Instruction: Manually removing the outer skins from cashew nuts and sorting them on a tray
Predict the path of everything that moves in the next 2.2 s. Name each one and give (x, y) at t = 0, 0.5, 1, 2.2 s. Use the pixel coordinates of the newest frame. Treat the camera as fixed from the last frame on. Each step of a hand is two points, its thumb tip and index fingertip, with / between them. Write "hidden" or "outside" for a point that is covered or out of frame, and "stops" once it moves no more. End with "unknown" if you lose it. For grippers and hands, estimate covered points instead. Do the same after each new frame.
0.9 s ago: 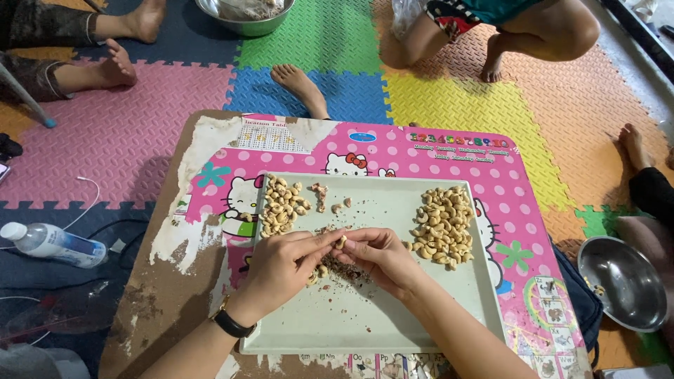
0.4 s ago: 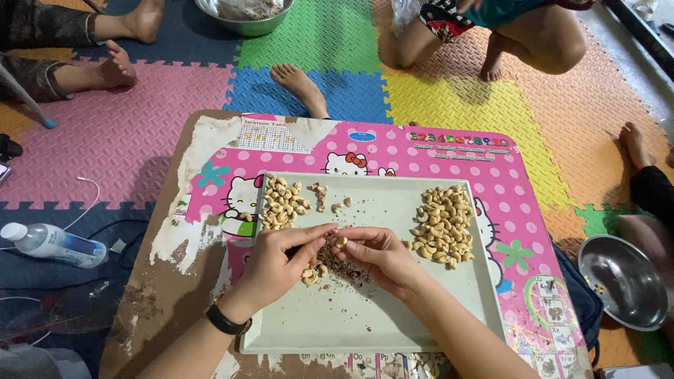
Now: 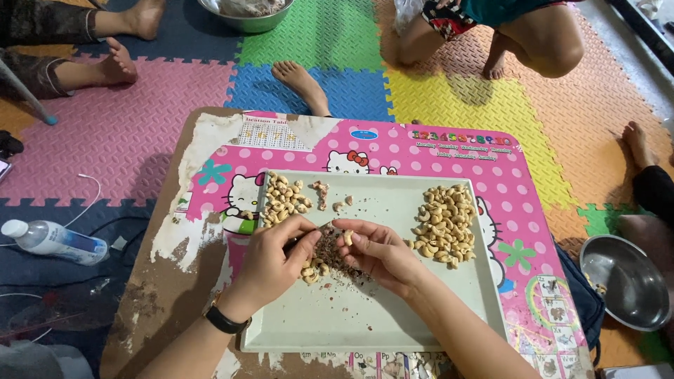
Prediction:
small peeling knife: (316, 231) hidden hidden (308, 250)
left hand: (317, 238)/(317, 238) (324, 253)/(346, 235) (326, 253)/(347, 237) (320, 254)/(327, 236)
right hand: (352, 237)/(336, 223) (350, 244)/(339, 241) (349, 246)/(338, 242) (345, 270)/(333, 258)

